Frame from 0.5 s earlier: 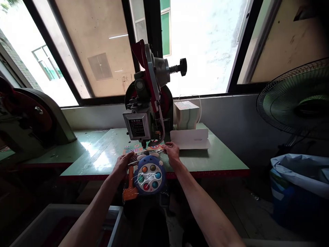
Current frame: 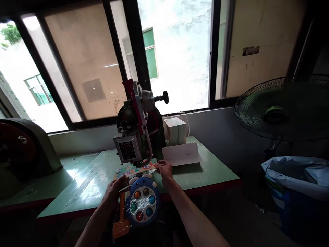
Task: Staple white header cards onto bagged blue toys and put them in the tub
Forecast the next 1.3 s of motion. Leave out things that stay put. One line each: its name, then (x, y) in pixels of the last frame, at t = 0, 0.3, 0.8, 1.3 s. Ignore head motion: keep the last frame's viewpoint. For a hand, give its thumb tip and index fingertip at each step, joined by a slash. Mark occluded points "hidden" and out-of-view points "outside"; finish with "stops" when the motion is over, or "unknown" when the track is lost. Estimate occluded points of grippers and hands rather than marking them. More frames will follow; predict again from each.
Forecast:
bagged blue toy with orange hammer and header card: (140, 199) (140, 199) (136, 227) outside
left hand: (127, 176)/(127, 180) (127, 175)/(128, 180) (122, 201)/(123, 204) (136, 230)/(138, 236)
right hand: (154, 163)/(158, 163) (154, 162)/(158, 162) (155, 181)/(156, 180) (170, 218)/(166, 229)

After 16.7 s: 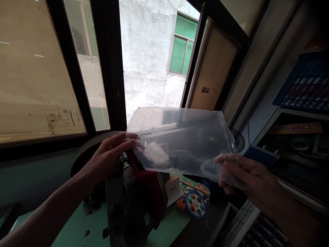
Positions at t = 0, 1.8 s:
empty clear plastic bag: (181, 142) outside
right hand: (223, 160)/(214, 162) outside

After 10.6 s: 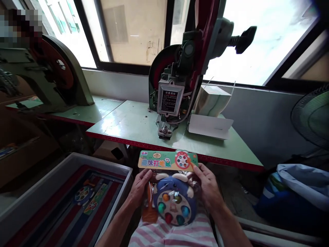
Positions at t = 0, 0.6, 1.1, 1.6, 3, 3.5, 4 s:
bagged blue toy with orange hammer and header card: (170, 193) (159, 207) (155, 203) (170, 162) (164, 145) stops
left hand: (152, 171)/(158, 171) (141, 181)/(142, 181) (142, 176)/(140, 175) (155, 138)/(156, 141) (151, 125)/(150, 128) stops
right hand: (195, 165)/(193, 168) (178, 173)/(177, 177) (179, 172)/(176, 173) (191, 137)/(190, 139) (180, 125)/(181, 128) stops

